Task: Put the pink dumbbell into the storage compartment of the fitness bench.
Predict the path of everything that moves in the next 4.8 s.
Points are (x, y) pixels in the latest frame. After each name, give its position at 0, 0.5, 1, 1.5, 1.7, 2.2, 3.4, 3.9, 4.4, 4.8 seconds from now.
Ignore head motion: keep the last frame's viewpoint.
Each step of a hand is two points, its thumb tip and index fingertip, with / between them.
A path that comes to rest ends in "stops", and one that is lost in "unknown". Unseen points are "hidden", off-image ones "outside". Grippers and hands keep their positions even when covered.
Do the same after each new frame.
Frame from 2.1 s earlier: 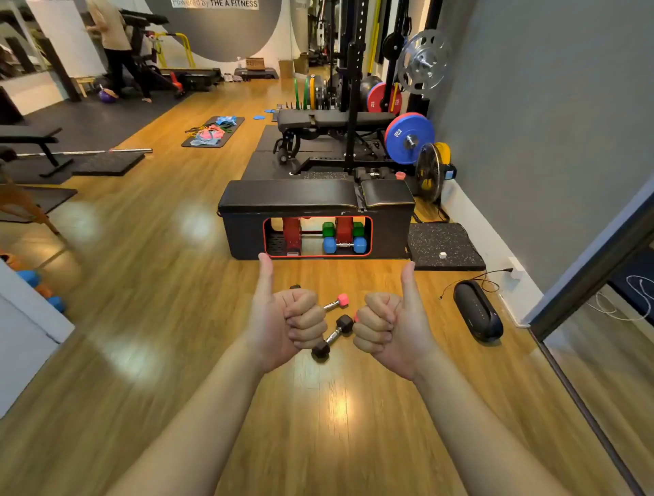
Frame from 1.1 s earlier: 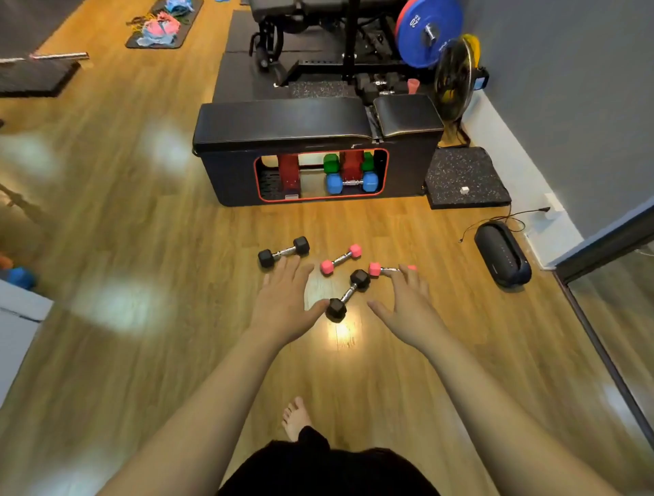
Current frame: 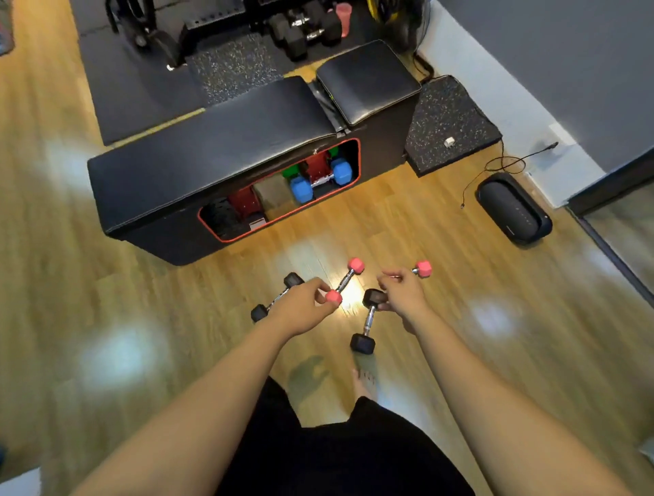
pink hex dumbbell: (345, 281) (345, 281) (345, 281) (346, 281) (346, 281) (325, 251) (256, 213) stops
left hand: (342, 298)/(329, 291) (288, 254)/(288, 249) (325, 281)/(321, 279) (334, 297)/(330, 294) (336, 297)/(330, 294) (304, 256)/(302, 245) (247, 218)/(238, 223) (247, 219)/(232, 217) (249, 220)/(229, 212) (245, 221)/(235, 220)
right hand: (379, 275)/(381, 275) (331, 268)/(329, 265) (341, 273)/(340, 271) (346, 274)/(344, 277) (345, 273)/(343, 277) (326, 245)/(324, 250) (253, 216)/(252, 212) (253, 217)/(258, 211) (264, 211)/(270, 208) (265, 212)/(277, 195)

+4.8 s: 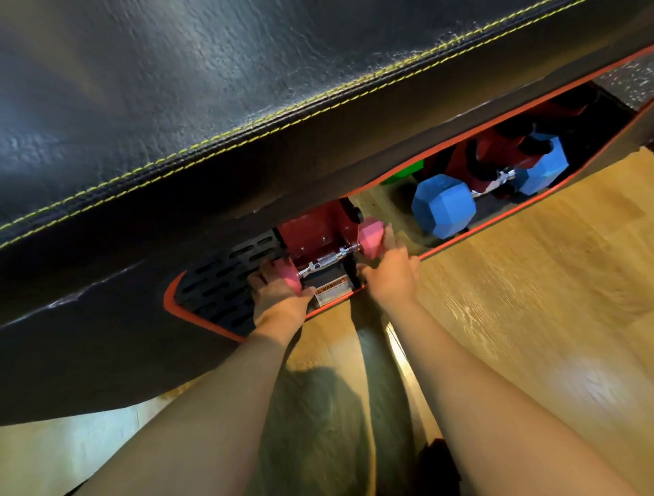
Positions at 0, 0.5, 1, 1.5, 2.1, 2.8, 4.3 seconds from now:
pink hex dumbbell: outside outside outside outside outside (444, 347) (316, 217)
left hand: (309, 286)/(280, 284) (313, 291)/(267, 275) (361, 284)/(296, 288) (648, 440)/(635, 409) (607, 404)/(599, 385) (408, 331)/(380, 321) (263, 236)/(235, 247)
right hand: (361, 263)/(395, 221) (366, 262)/(393, 220) (416, 291)/(440, 256) outside outside (459, 349)/(450, 357) (319, 225)/(327, 214)

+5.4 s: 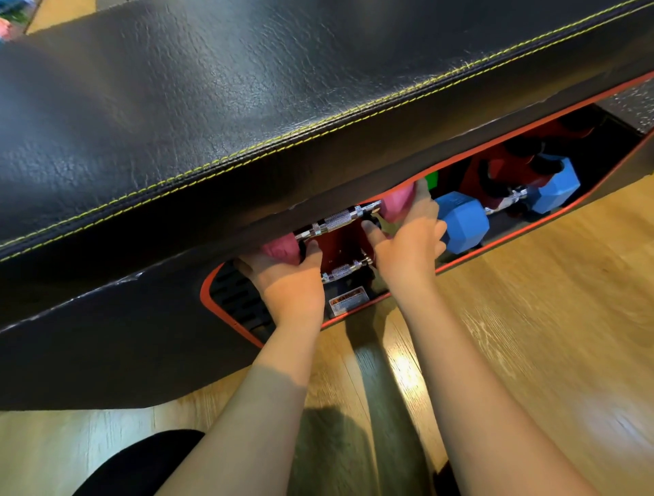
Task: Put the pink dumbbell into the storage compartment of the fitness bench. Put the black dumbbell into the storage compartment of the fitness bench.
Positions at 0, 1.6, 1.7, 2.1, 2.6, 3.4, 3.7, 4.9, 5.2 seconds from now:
black hex dumbbell: hidden hidden outside (461, 394) (460, 394) (499, 333) (547, 224) (535, 172) (535, 172)

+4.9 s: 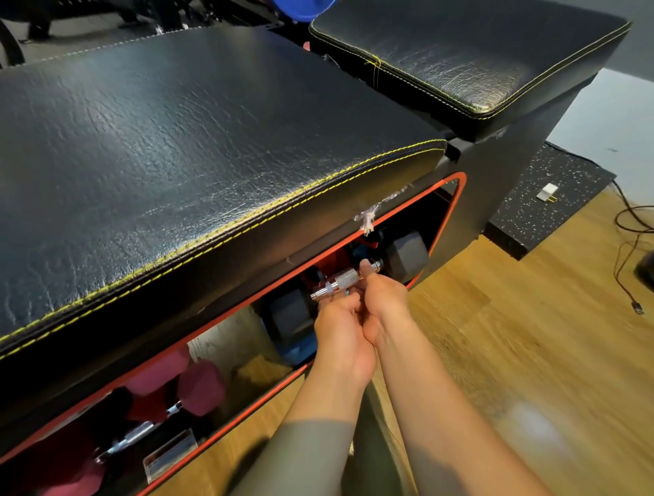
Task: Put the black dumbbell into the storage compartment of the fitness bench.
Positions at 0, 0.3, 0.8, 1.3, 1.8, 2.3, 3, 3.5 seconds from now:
left hand: (359, 301)/(353, 280) (366, 303)/(361, 284) (364, 288)/(343, 277) (364, 289)/(340, 279) (411, 259)/(426, 259) (622, 403)/(638, 418) outside outside
right hand: (356, 264)/(354, 281) (358, 266)/(356, 282) (360, 277)/(355, 269) (362, 279)/(358, 271) (427, 260)/(420, 259) (630, 420)/(619, 413) outside outside

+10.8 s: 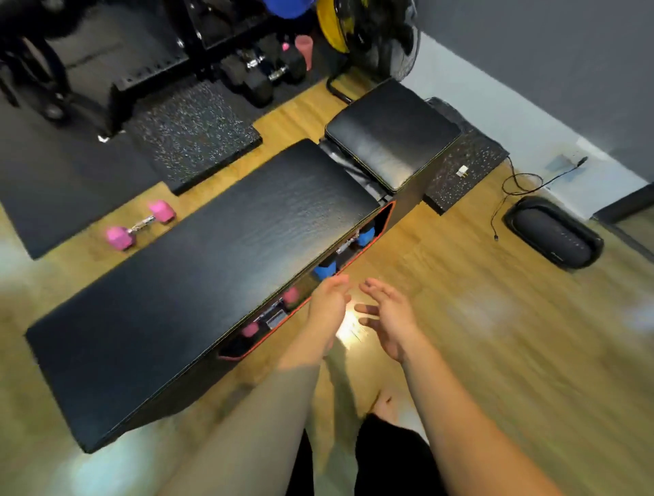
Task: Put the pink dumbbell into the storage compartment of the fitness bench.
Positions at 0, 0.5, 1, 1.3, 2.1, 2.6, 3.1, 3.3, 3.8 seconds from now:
right hand: (368, 291)/(362, 281) outside/(371, 487) outside outside outside outside outside outside outside

